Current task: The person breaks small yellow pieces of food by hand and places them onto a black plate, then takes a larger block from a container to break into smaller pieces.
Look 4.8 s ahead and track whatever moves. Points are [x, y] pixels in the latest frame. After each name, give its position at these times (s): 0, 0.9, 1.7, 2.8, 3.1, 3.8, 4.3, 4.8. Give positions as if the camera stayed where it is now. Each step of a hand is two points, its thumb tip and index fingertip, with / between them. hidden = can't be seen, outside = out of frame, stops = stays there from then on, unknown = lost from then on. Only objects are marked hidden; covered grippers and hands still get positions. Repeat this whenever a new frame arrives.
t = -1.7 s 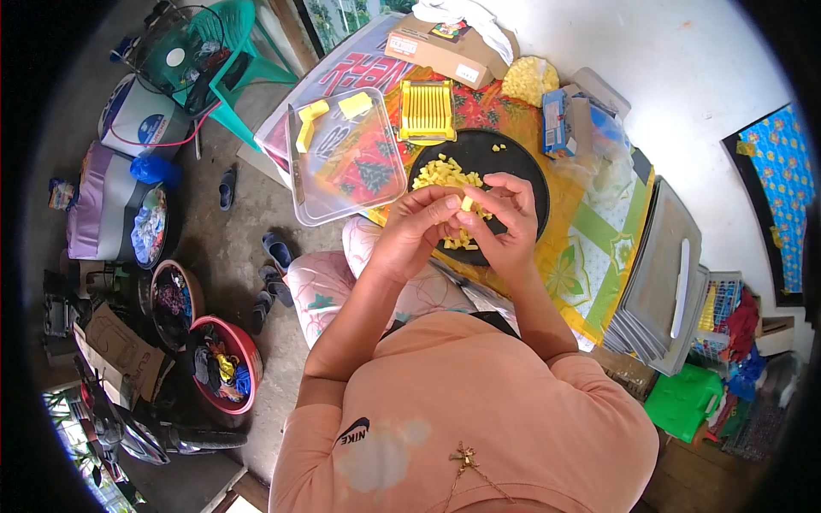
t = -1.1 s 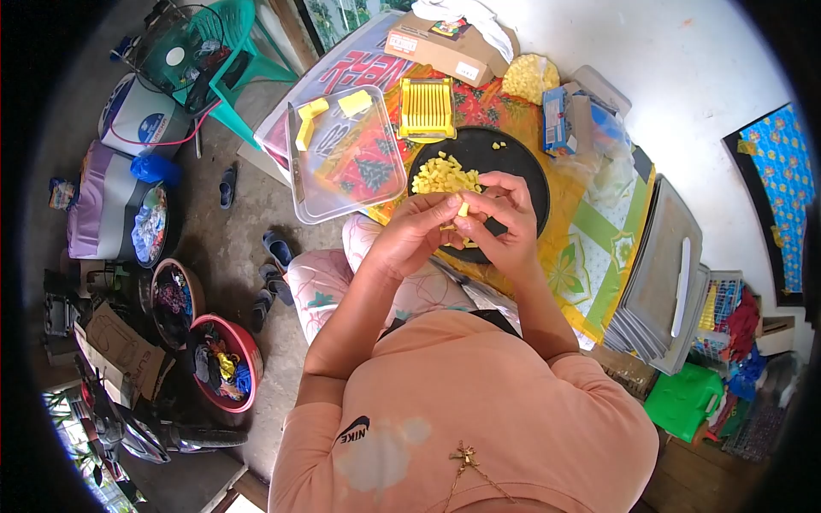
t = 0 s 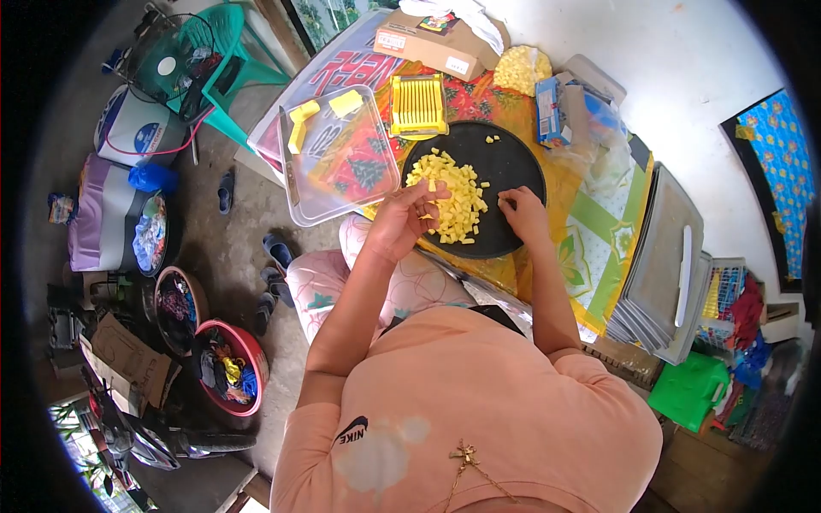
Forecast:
small yellow cheese piece: [502, 201] [486, 188] [468, 191] [468, 195] [466, 196] stops
left hand: [422, 181]/[438, 187] [444, 176]/[438, 171] [461, 195]/[463, 194] [461, 196]/[463, 201] [459, 198]/[462, 204] [456, 199]/[460, 207] [459, 196]/[467, 205] [457, 199]/[467, 206]
right hand: [502, 204]/[503, 196] [496, 192]/[490, 179] [476, 201]/[475, 178] [474, 206]/[477, 177] [475, 205]/[477, 177] [475, 207]/[476, 179] [481, 205]/[480, 180] [476, 206]/[472, 193]

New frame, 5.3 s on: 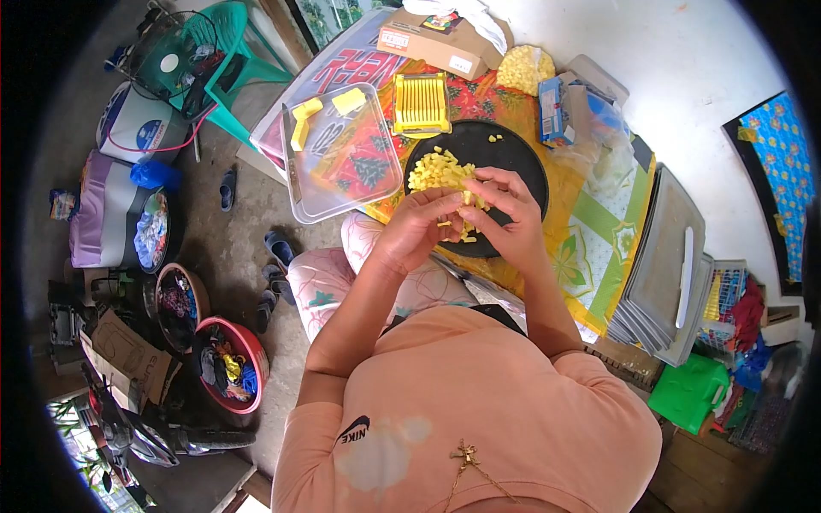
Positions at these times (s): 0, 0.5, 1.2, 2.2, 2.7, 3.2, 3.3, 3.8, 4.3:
small yellow cheese piece: [467, 198] [466, 200] [461, 198] [466, 196] [467, 196] [446, 191] [443, 189] [442, 191] [452, 225]
tiny yellow cheese bit: [499, 136] [499, 136] [499, 136] [499, 136] [499, 136] [498, 136] [498, 136] [497, 137] [450, 221]
left hand: [456, 196]/[467, 200] [460, 200]/[467, 204] [450, 194]/[462, 202] [451, 192]/[465, 200] [455, 197]/[468, 202] [432, 189]/[443, 194] [433, 188]/[448, 190] [433, 191]/[443, 193] [449, 233]/[455, 230]
right hand: [469, 212]/[470, 185] [467, 215]/[467, 190] [463, 212]/[463, 186] [470, 205]/[468, 185] [473, 205]/[469, 184] [502, 152]/[501, 136] [504, 146]/[502, 132] [501, 141]/[499, 136] [462, 227]/[452, 212]

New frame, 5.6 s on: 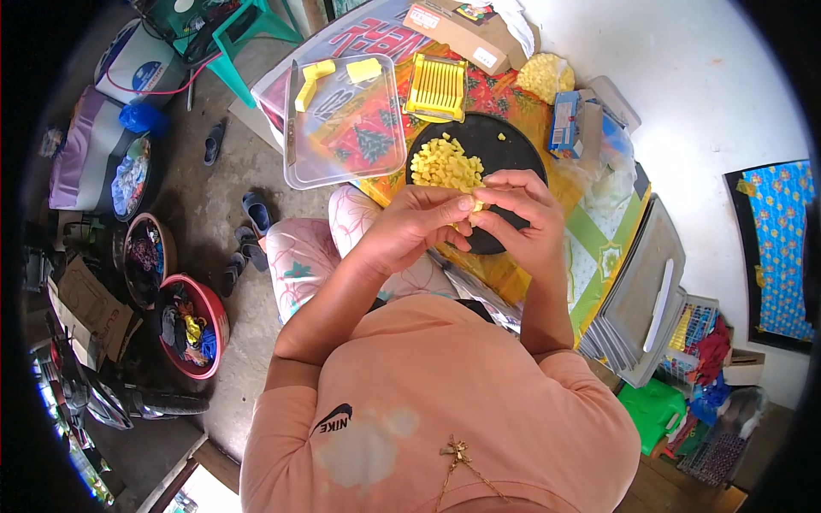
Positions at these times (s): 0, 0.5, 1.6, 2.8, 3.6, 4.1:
small yellow cheese piece: [476, 204] [473, 196] [475, 196] [469, 188] hidden hidden
left hand: [463, 200]/[478, 206] [459, 194]/[475, 202] [456, 184]/[477, 197] [454, 181]/[476, 188] [384, 193]/[398, 188] [389, 196]/[402, 192]
right hand: [478, 218]/[481, 191] [478, 212]/[480, 182] [478, 207]/[486, 187] [476, 198]/[474, 176] [459, 140]/[458, 130] [461, 135]/[458, 128]

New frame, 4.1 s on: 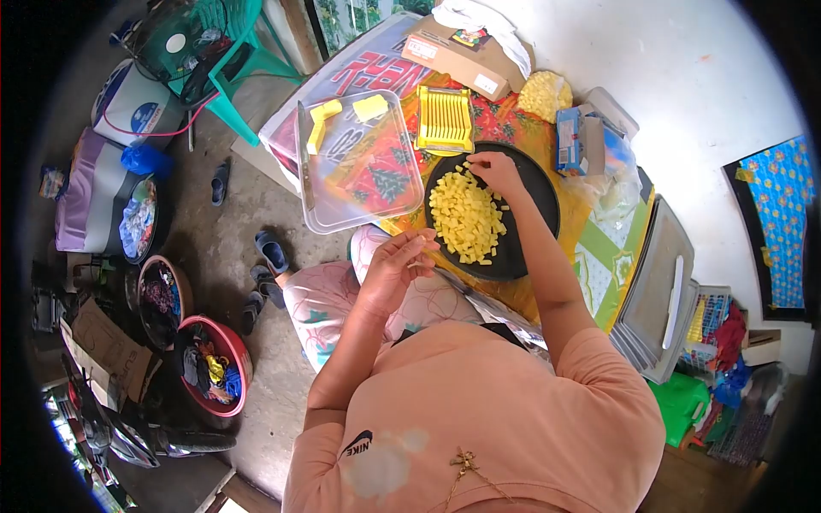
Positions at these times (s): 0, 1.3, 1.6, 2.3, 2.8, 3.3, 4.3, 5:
left hand: [419, 241]/[429, 234] [427, 245]/[437, 240] [429, 245]/[440, 240] [431, 246]/[442, 241] [439, 248]/[449, 245] [451, 252]/[462, 249] [443, 252]/[454, 249] [419, 248]/[427, 236]
right hand: [473, 166]/[470, 160] [473, 167]/[465, 163] [474, 167]/[465, 162] [469, 168]/[465, 164] [483, 160]/[477, 154] [514, 166]/[515, 157] [503, 187]/[497, 177] [499, 183]/[505, 173]

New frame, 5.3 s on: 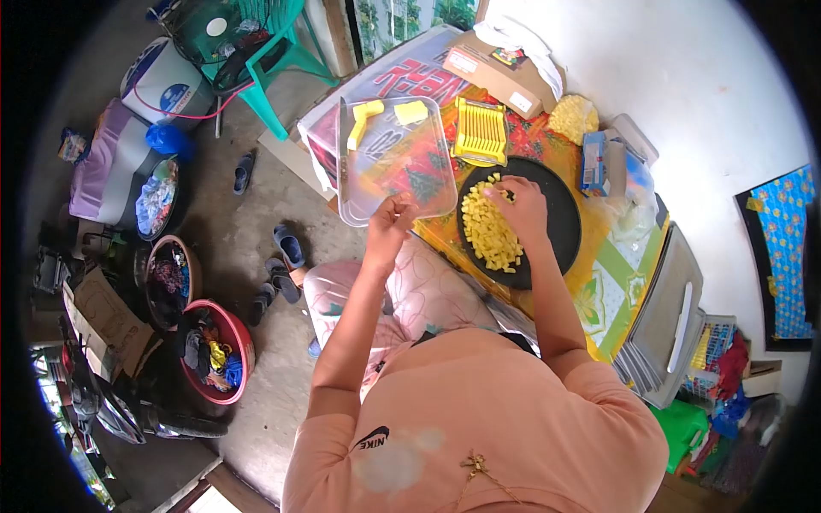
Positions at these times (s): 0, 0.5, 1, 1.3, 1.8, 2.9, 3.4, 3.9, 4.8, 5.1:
pale yellow cheese block: [410, 113] [410, 113] [406, 110] [399, 107] [424, 157] [484, 194] [471, 208] [457, 214] [446, 218] [440, 221]
left hand: [413, 209]/[409, 196] [389, 146]/[383, 140] [387, 146]/[377, 140] [383, 132]/[380, 129] [405, 181]/[405, 162] [468, 223]/[469, 183] [457, 238]/[459, 195] [440, 246]/[443, 201] [430, 259]/[434, 212] [427, 255]/[431, 210]
right hand: [491, 195]/[502, 181] [408, 130]/[409, 111] [404, 122]/[405, 97] [402, 95]/[397, 97] [425, 159]/[421, 135] [492, 205]/[500, 152] [500, 206]/[492, 164] [469, 223]/[472, 170] unknown

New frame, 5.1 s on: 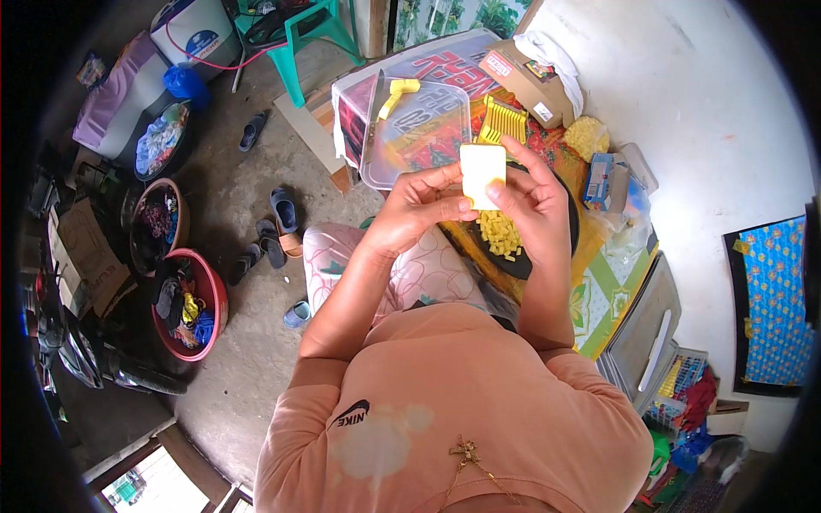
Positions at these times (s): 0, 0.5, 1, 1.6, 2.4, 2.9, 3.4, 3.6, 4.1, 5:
pale yellow cheese block: [484, 176] [485, 181] [483, 183] [481, 185] [484, 187] [479, 190] [475, 190] [473, 189] [469, 192] [468, 194]
left hand: [466, 203]/[474, 167] [467, 209]/[475, 172] [465, 199]/[474, 174] [459, 188]/[471, 173] [456, 179]/[471, 170] [452, 174]/[469, 169] [446, 173]/[465, 172] stops
right hand: [490, 190]/[504, 139] [484, 207]/[500, 139] [482, 212]/[497, 142] [482, 213]/[493, 145] [487, 196]/[493, 149] [483, 199]/[488, 150] unknown

